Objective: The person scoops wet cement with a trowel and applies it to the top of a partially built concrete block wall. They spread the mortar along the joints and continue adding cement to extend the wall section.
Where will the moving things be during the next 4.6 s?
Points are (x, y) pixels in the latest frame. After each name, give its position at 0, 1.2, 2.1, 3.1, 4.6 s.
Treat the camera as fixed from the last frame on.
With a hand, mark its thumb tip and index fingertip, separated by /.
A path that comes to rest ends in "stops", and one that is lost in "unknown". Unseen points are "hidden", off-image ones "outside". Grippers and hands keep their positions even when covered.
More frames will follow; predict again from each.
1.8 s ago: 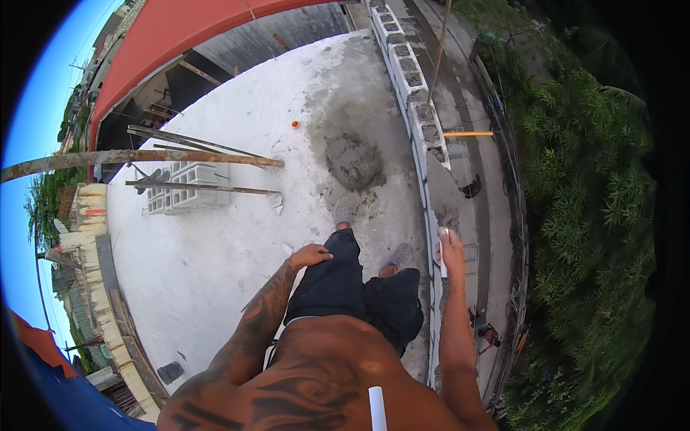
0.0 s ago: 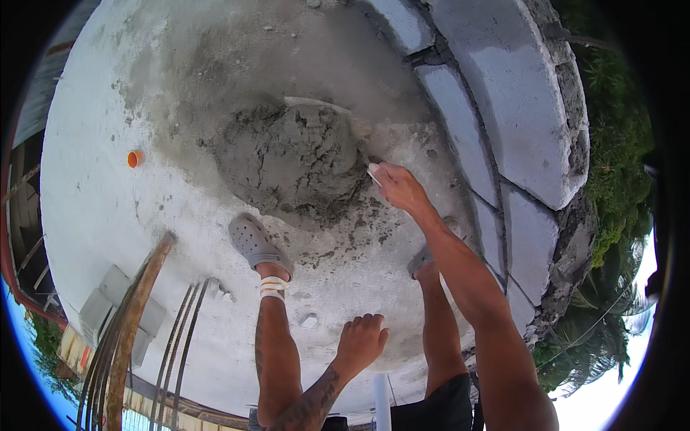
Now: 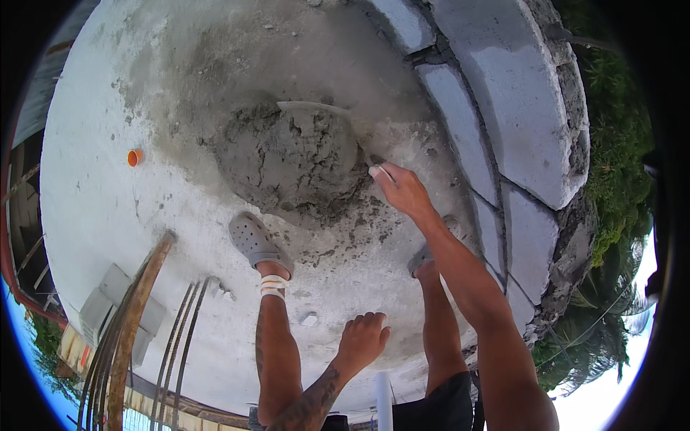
steel trowel with white handle: (347, 149) (316, 152) (571, 241) (365, 172) (466, 230)
left hand: (387, 332)/(382, 321) (385, 322)/(382, 312) (362, 322)/(357, 313) (391, 332)/(385, 321) (380, 315)/(373, 305)
right hand: (370, 174)/(374, 180) (353, 159)/(361, 186) (564, 287)/(572, 277) (385, 191)/(390, 191) (496, 266)/(490, 279)

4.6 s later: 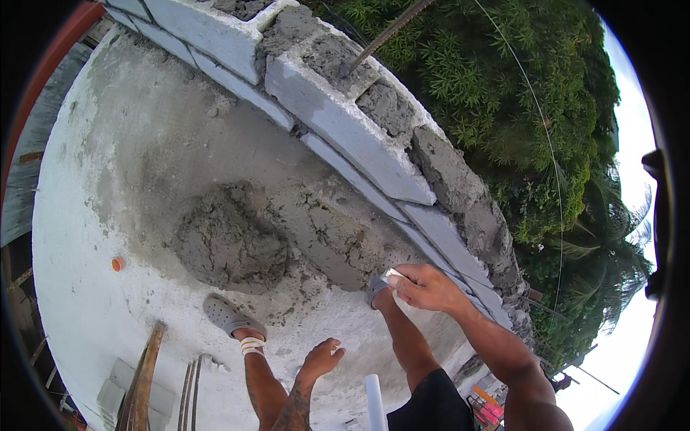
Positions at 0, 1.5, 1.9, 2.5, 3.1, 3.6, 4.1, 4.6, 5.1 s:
steel trowel with white handle: (356, 259) (269, 246) (279, 218) (269, 218) (262, 220) (336, 47) (280, 101) (362, 149) (318, 235)
left hand: (344, 350)/(337, 344) (337, 354)/(333, 347) (335, 349)/(331, 342) (341, 354)/(338, 347) (333, 343)/(327, 335) (329, 340)/(322, 330) (331, 343)/(324, 334) (333, 346)/(326, 338) (334, 347)/(328, 338)
right hand: (392, 277)/(400, 288) (284, 274)/(293, 278) (276, 248)/(285, 251) (282, 236)/(286, 250) (300, 230)/(317, 254) (347, 98)/(368, 90) (254, 174)/(273, 152) (340, 220)/(333, 216) (336, 287)/(340, 282)

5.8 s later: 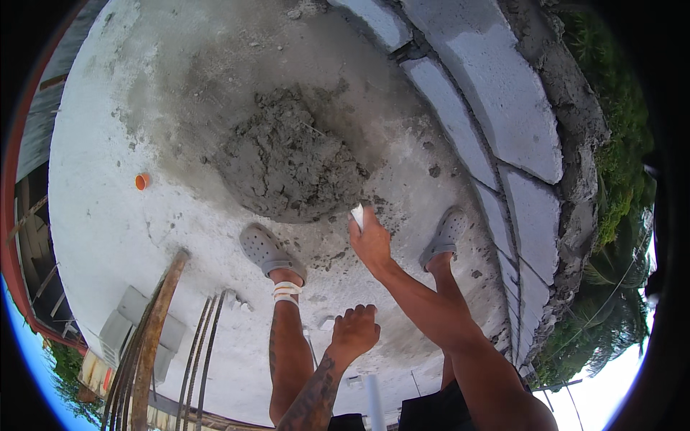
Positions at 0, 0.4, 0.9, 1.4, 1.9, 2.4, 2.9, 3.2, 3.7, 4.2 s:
steel trowel with white handle: (343, 183) (403, 213) (337, 156) outside hidden (471, 33) (356, 114) (298, 131) (383, 139) (298, 134)
left hand: (372, 326)/(370, 313) (374, 330)/(374, 316) (373, 323)/(373, 309) (378, 309)/(378, 294) (385, 308)/(384, 291) (385, 312)/(384, 297) (399, 336)/(401, 318) (391, 329)/(392, 310) (393, 323)/(394, 304) (391, 322)/(391, 305)
right hand: (354, 222)/(362, 215) (397, 248)/(401, 247) (353, 197)/(361, 198) (491, 26)/(498, 60) (544, 5)/(537, 3) (444, 118)/(436, 131) (372, 146)/(381, 149) (322, 147)/(331, 146) (395, 179)/(403, 168) (329, 158)/(343, 162)

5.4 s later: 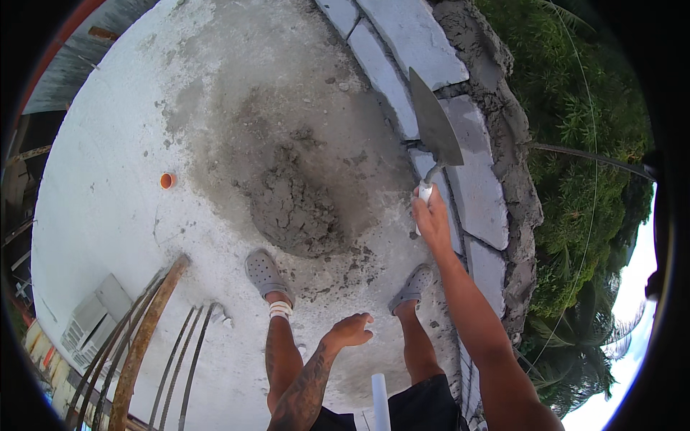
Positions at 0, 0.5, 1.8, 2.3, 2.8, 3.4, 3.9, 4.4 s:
steel trowel with white handle: (441, 145) (316, 208) (302, 204) outside (457, 9) outside outside (405, 59)
left hand: (369, 335)/(369, 321) (374, 351)/(378, 338) (350, 342)/(352, 327) (249, 314)/(248, 301) (267, 261)/(265, 240) (217, 51)/(228, 44) outside outside
right hand: (420, 206)/(423, 197) (330, 230)/(336, 237) (319, 233)/(328, 238) (434, 5)/(443, 23) (465, 35)/(471, 46) (453, 20)/(461, 24) (346, 5)/(356, 25) (383, 72)/(378, 99)

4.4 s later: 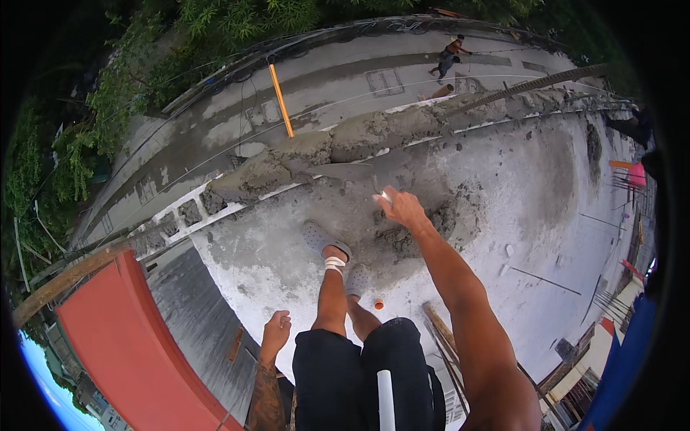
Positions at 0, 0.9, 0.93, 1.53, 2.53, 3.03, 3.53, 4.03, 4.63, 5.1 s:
steel trowel with white handle: (359, 175) (396, 275) (395, 264) (406, 253) (424, 238) (270, 190) (248, 186) (215, 200) (266, 219) (263, 235)
left hand: (287, 321)/(286, 312) (338, 314)/(343, 309) (336, 315)/(341, 310) (338, 314)/(342, 308) (344, 315)/(343, 309) (317, 323)/(315, 319) (283, 326)/(284, 323) (277, 317)/(278, 312) (268, 318)/(270, 313) (283, 312)/(286, 308)
right hand: (376, 201)/(387, 200) (393, 292)/(383, 298) (395, 279)/(384, 286) (391, 271)/(391, 274) (422, 261)/(424, 270) (292, 203)/(313, 197) (283, 217)/(280, 199) (248, 230)/(237, 210) (284, 256)/(294, 253) (280, 270)/(289, 265)

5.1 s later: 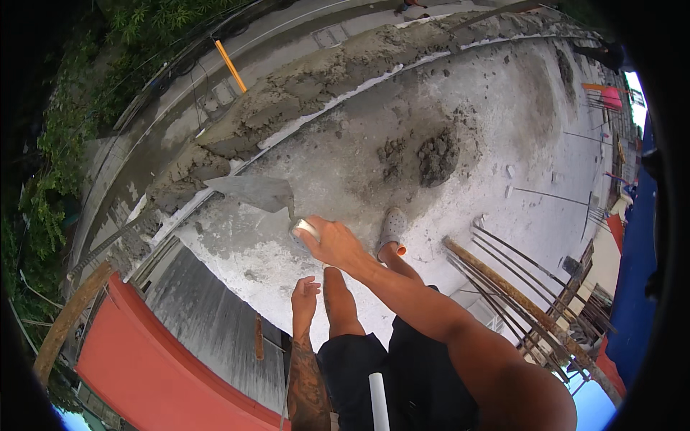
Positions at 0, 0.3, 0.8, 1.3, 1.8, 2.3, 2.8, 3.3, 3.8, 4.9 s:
steel trowel with white handle: (272, 195) (402, 187) (403, 173) (425, 183) (417, 179) (424, 169) (434, 223) (406, 148) (402, 184) (166, 240)
left hand: (312, 286)/(313, 279) (350, 267)/(352, 262) (369, 264)/(368, 261) (381, 267)/(381, 263) (376, 273)/(376, 270) (380, 270)/(379, 266) (374, 269)/(374, 264) (372, 272)/(372, 265) (372, 277)/(369, 273) (325, 318)/(322, 313)
right hand: (305, 233)/(312, 224) (411, 215)/(414, 218) (414, 190)/(409, 200) (423, 196)/(420, 208) (417, 198)/(415, 206) (421, 190)/(420, 194) (437, 235)/(433, 245) (413, 164)/(409, 177) (427, 202)/(435, 197) (207, 260)/(197, 243)

